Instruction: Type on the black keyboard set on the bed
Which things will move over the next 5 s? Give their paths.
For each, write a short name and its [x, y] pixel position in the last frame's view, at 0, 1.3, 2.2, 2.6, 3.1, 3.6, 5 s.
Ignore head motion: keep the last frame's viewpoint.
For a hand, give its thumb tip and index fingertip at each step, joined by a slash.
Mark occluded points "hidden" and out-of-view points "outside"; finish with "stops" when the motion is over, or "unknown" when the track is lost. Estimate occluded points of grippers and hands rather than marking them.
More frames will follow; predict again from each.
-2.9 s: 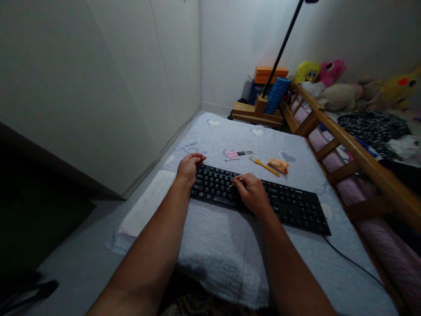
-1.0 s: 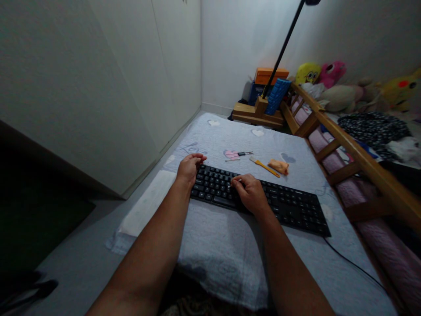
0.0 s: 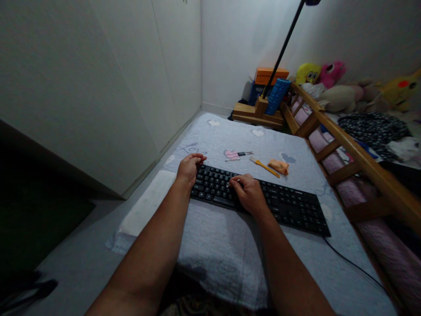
small cotton swab: [233, 183] [232, 179] [232, 179] [235, 179] [238, 179] [236, 181] [241, 179]
right hand: [233, 182]/[229, 185] [232, 180]/[227, 181] [231, 179]/[227, 180] [234, 179]/[230, 180] [237, 179]/[233, 181] [235, 181]/[232, 185] [240, 178]/[237, 181]

